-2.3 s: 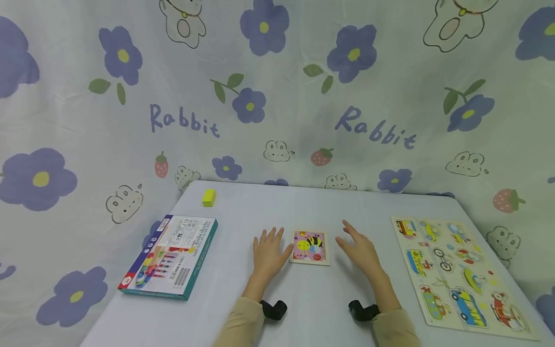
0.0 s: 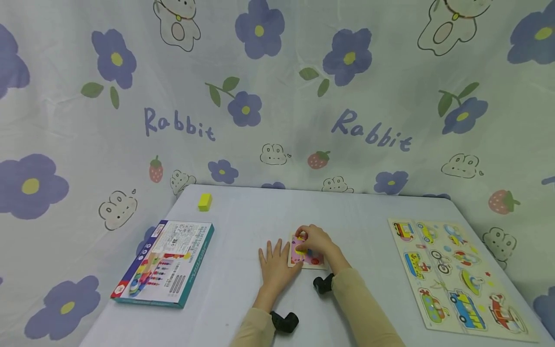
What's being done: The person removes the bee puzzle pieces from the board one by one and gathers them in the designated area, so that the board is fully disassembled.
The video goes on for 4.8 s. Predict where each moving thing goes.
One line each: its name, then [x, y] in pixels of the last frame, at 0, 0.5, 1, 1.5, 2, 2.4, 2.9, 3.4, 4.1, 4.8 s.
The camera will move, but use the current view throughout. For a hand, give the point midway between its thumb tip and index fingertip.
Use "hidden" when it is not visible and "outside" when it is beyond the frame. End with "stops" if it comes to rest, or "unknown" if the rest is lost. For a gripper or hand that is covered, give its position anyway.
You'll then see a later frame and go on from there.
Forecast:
pink corner puzzle piece: [295, 239] [295, 239] [295, 239] [295, 239] [295, 239] [295, 239] [297, 238] [296, 239] [303, 232] [333, 238]
left hand: [291, 255] [291, 255] [291, 255] [291, 255] [291, 255] [291, 254] [295, 257] [311, 270] [312, 270] unknown
right hand: [291, 244] [291, 245] [291, 245] [291, 245] [292, 245] [292, 244] [292, 243] [292, 242] [300, 230] [333, 232]

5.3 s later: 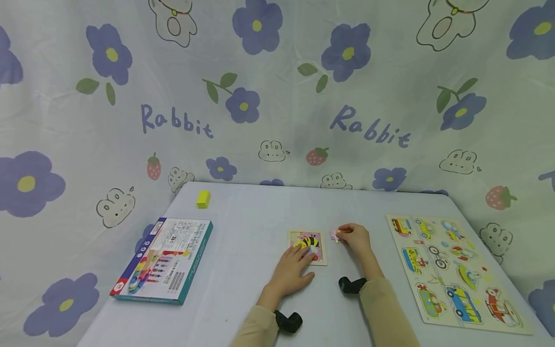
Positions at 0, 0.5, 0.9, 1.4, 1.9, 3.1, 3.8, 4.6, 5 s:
pink edge puzzle piece with bee antennae: [306, 235] [306, 235] [306, 235] [306, 235] [306, 235] [305, 234] [306, 234] [309, 229] [319, 226]
right hand: [335, 234] [335, 235] [334, 230] [321, 224] [308, 229] [294, 240] [299, 234] [303, 226] [318, 224]

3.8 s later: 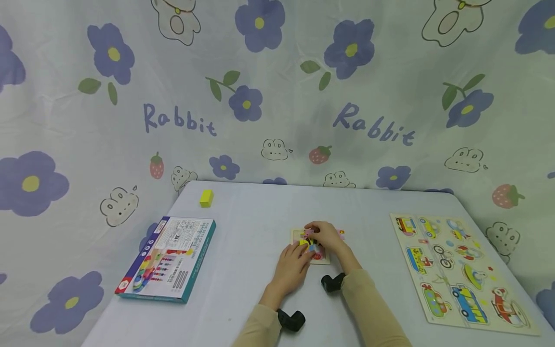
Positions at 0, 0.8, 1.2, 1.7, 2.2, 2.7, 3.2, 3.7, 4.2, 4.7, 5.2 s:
pink edge puzzle piece with bee antennae: [309, 233] [312, 228] [322, 225] [346, 227] [354, 233] stops
right hand: [302, 233] [306, 225] [321, 223] [348, 224] [356, 232] [354, 234] [353, 235] [354, 231] [340, 223] [326, 224] [314, 235]

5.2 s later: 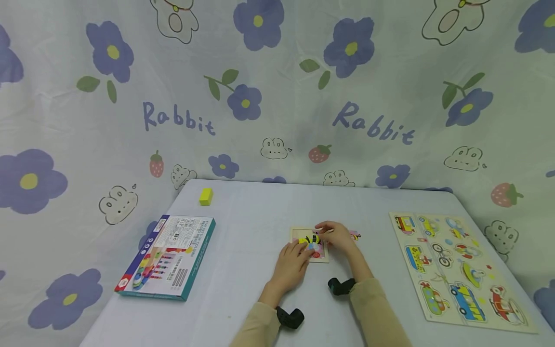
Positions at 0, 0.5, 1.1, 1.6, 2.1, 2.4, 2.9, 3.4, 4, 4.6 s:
pink corner puzzle piece with bee stripes: [317, 233] [317, 235] [316, 234] [314, 235] [313, 233] [314, 231] [332, 225] [359, 228] [366, 236] [366, 236]
right hand: [313, 234] [311, 241] [310, 241] [308, 243] [307, 236] [311, 229] [332, 223] [362, 224] [368, 236] [368, 235]

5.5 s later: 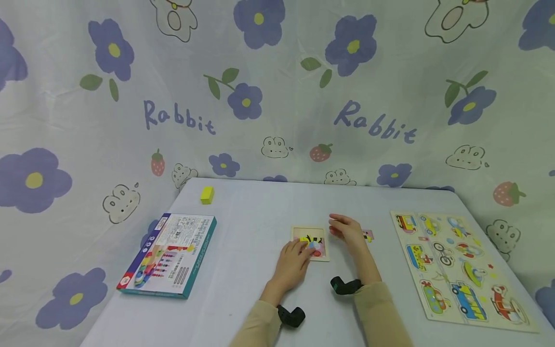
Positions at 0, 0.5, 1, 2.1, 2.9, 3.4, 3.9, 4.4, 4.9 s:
pink and yellow bee face puzzle piece: [302, 239] [302, 239] [300, 239] [300, 238] [326, 227] [339, 240] [341, 243] [341, 244] hidden
left hand: [308, 256] [301, 253] [292, 248] stops
right hand: [327, 219] [304, 229] [294, 242] [297, 239] [327, 226] [340, 239] [342, 245] [341, 242] [317, 236]

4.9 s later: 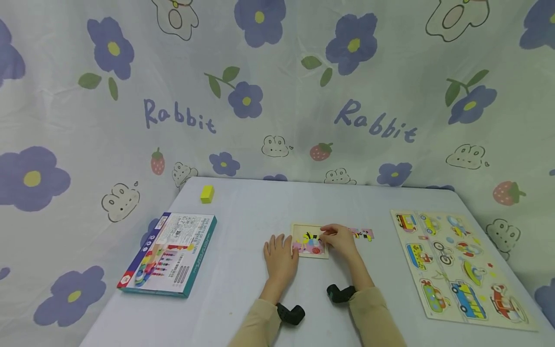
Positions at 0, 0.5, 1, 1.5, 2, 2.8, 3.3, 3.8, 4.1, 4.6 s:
yellow and black striped puzzle piece: [310, 238] [310, 238] [310, 237] [311, 237] [314, 233] [348, 236] [359, 245] [356, 244] [352, 247] hidden
right hand: [317, 236] [308, 240] [307, 242] [308, 241] [312, 233] [348, 234] [358, 246] [356, 244] [341, 233] [321, 235]

